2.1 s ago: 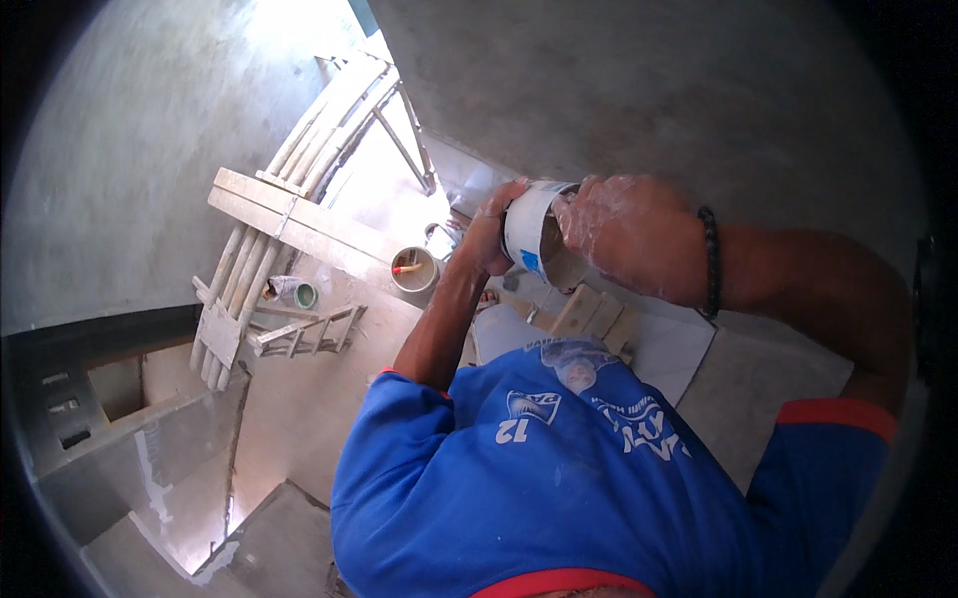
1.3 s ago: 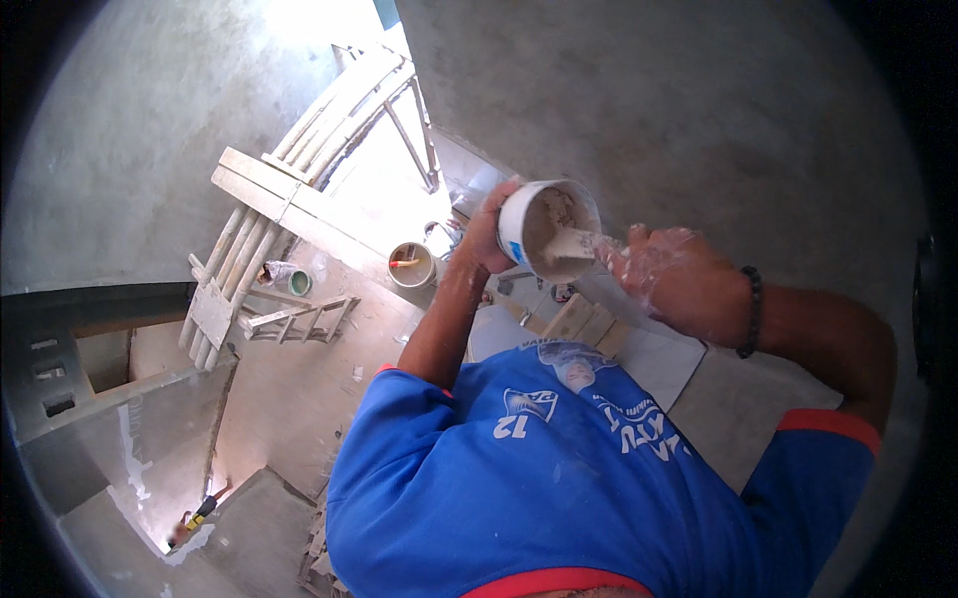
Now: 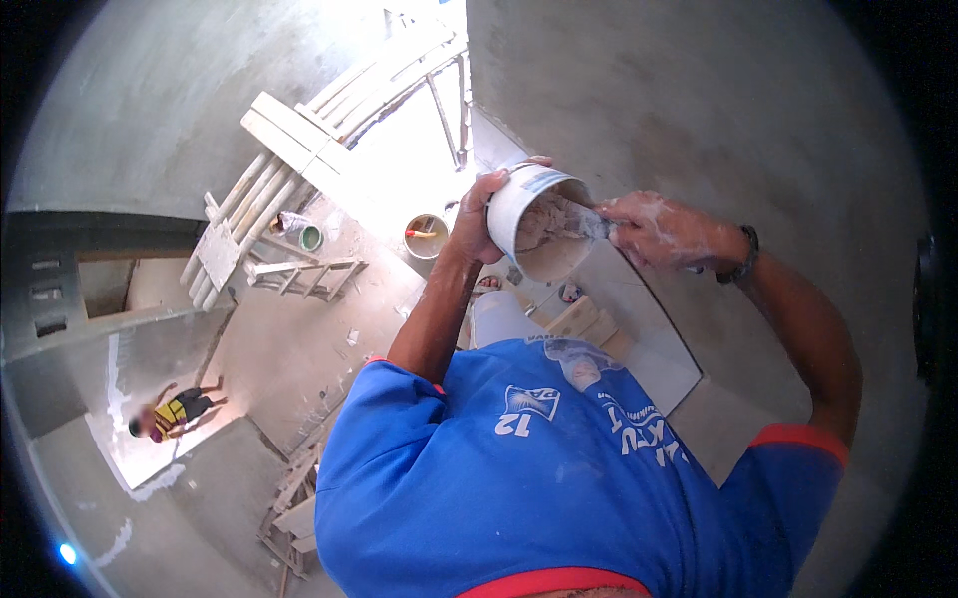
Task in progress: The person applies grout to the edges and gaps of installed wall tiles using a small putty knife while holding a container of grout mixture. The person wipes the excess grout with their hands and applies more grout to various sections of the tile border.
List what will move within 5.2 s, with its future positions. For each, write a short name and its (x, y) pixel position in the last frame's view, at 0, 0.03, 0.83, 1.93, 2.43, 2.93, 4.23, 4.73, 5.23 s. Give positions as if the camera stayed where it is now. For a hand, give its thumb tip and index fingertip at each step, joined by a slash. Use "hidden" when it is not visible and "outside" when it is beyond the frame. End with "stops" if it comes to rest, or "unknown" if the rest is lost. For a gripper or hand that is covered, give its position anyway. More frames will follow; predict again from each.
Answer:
small white grout container with blue label: (540, 223) (535, 222) (531, 203) (547, 204) (543, 207) (563, 234) (598, 299) (587, 269) (549, 259)
grout-covered putty knife: (611, 230) (605, 231) (602, 215) (611, 250) (635, 246) (624, 270) (643, 318) (629, 316) (603, 275)
left hand: (500, 174)/(546, 164) (494, 174)/(543, 164) (474, 156)/(532, 148) (499, 163)/(541, 157) (499, 168)/(545, 167) (532, 189)/(567, 201) (602, 241)/(615, 269) (572, 235)/(600, 250) (531, 238)/(552, 244)
right hand: (617, 230)/(598, 210) (614, 229)/(597, 214) (636, 249)/(608, 207) (645, 269)/(620, 235) (650, 253)/(631, 242) (642, 277)/(623, 265) (653, 316)/(629, 311) (639, 327)/(626, 319) (605, 279)/(605, 269)

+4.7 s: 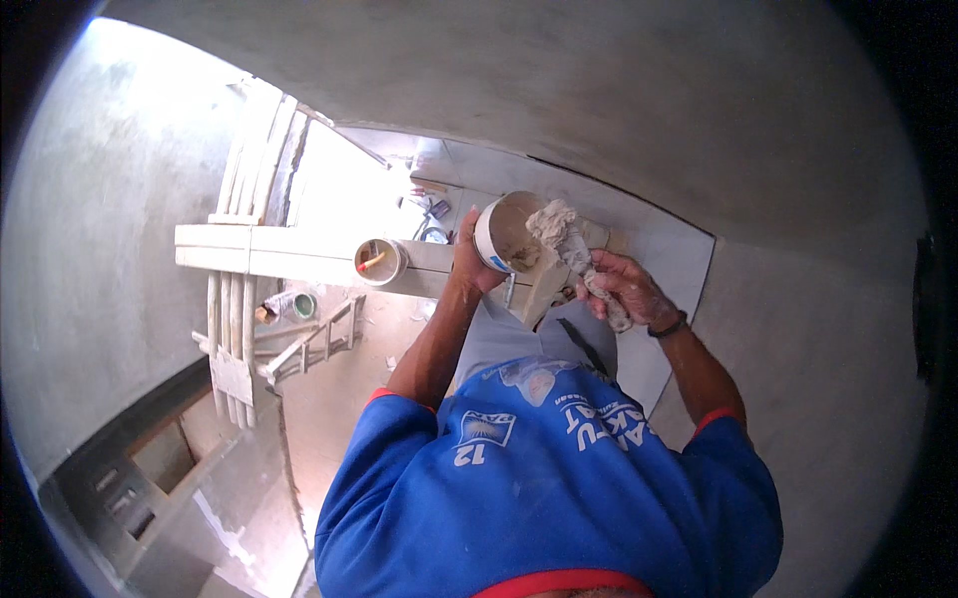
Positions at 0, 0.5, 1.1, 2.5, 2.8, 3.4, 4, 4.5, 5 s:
small white grout container with blue label: (513, 233) (490, 222) stops
grout-covered putty knife: (581, 266) (552, 208) (537, 167) (543, 180) (539, 185) (533, 182) (554, 177) (555, 185) (544, 178)
left hand: (475, 208)/(517, 203) (460, 214)/(485, 206) (452, 210)/(477, 198) (460, 204)/(488, 190) (462, 204)/(487, 189) (456, 207)/(482, 192) (457, 207)/(482, 191) (461, 207)/(490, 192) (454, 208)/(481, 191)
right hand: (598, 274)/(580, 269) (555, 211)/(552, 200) (528, 171)/(539, 163) (537, 194)/(545, 174) (537, 194)/(544, 177) (529, 187)/(529, 171) (544, 182)/(558, 173) (550, 197)/(555, 181) (535, 187)/(545, 173)

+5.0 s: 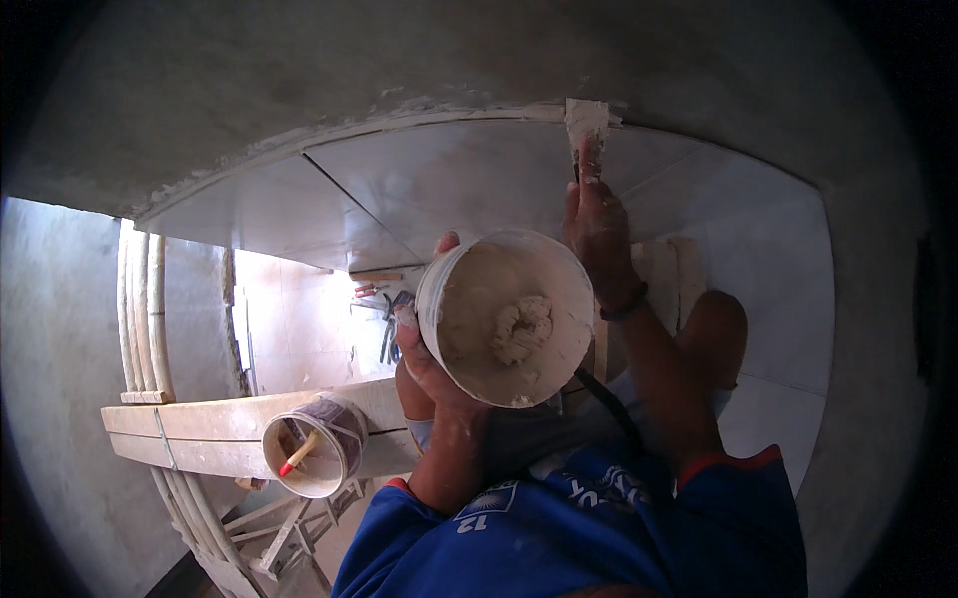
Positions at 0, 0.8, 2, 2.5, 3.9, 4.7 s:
small white grout container with blue label: (504, 318) (525, 372) (594, 373) (495, 294) (547, 365) (572, 398)
grout-covered putty knife: (585, 157) (578, 139) (637, 151) (569, 146) (607, 130) (472, 111)
left hand: (381, 322)/(444, 241) (383, 396)/(436, 290) (481, 440)/(501, 316) (397, 331)/(436, 258) (433, 434)/(457, 321) (463, 488)/(470, 370)
right hand: (570, 189)/(584, 145) (614, 162)/(578, 131) (658, 181)/(644, 137) (562, 203)/(573, 144) (644, 145)/(605, 123) (512, 116)/(470, 109)

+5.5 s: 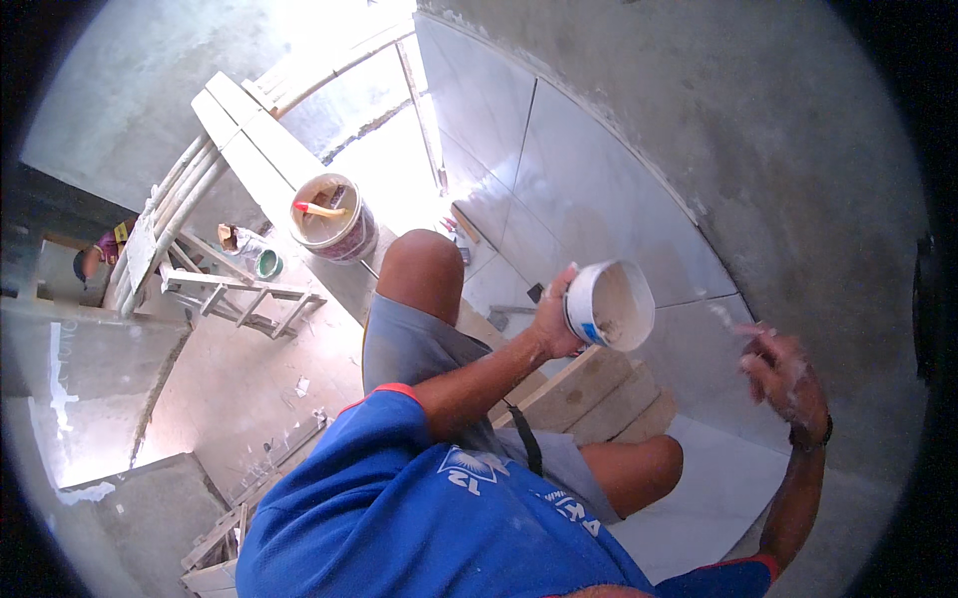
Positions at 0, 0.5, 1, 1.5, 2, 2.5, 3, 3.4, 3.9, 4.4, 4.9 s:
small white grout container with blue label: (609, 305) (606, 380) (627, 379) (645, 399) (650, 400) (659, 410) (656, 403) (653, 405) (647, 400) (652, 402) (655, 403)
grout-covered putty knife: (741, 329) (652, 408) (649, 420) (663, 440) (667, 445) (671, 457) (669, 450) (667, 449) (662, 445) (664, 448) (666, 453)
left hand: (571, 264)/(613, 274) (597, 330)/(622, 354) (584, 276)/(563, 265) (562, 126)/(541, 86) (620, 189)/(623, 150) (689, 314)/(723, 305) (609, 175)/(592, 129) (596, 162)/(597, 115) (631, 190)/(643, 149) (701, 285)/(726, 252) (686, 288)/(710, 249)
right hand: (745, 364)/(741, 339) (653, 391)/(654, 379) (647, 380)/(635, 391) (666, 399)/(653, 409) (671, 404)/(658, 414) (678, 415)/(665, 423) (673, 408)/(663, 414) (671, 408)/(661, 416) stops

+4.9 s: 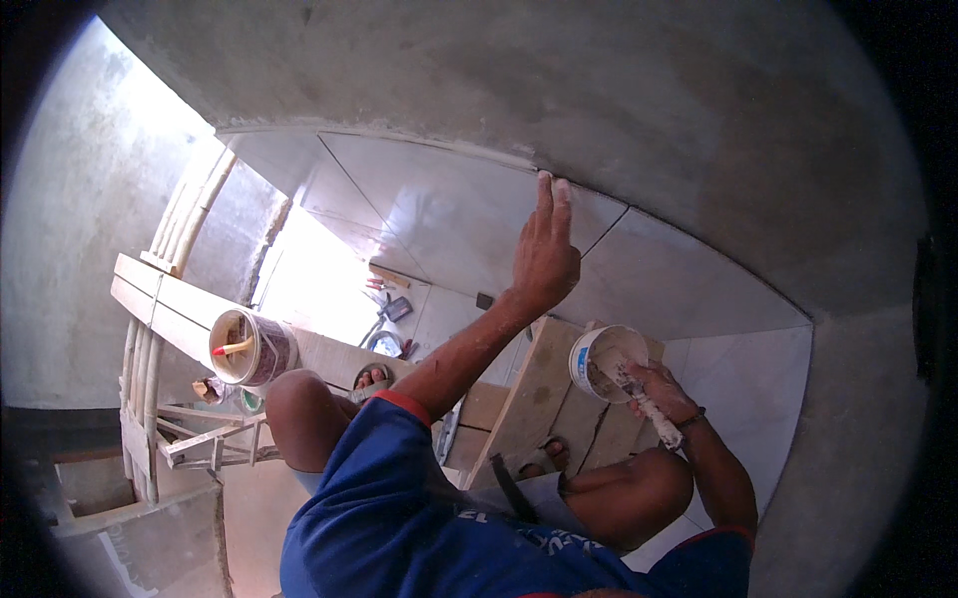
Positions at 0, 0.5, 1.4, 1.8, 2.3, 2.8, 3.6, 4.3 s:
small white grout container with blue label: (609, 363) (605, 365) (583, 347) (577, 350) (574, 351) (575, 349) (576, 349) (588, 341)
grout-covered putty knife: (650, 405) (646, 405) (627, 382) (620, 382) (618, 381) (618, 378) (620, 385) (635, 385)
left hand: (559, 238)/(555, 185) (543, 231)/(531, 210) (433, 201)/(395, 158) (390, 165)/(356, 130) (490, 183)/(444, 146) (416, 162)/(359, 138) (557, 227)/(509, 172) (570, 261)/(533, 221)
right hand: (629, 362)/(624, 376) (625, 364)/(620, 378) (601, 345)/(600, 357) (594, 346)/(596, 362) (590, 348)/(591, 360) (592, 347)/(593, 359) (596, 350)/(597, 364) (608, 338)/(605, 351)

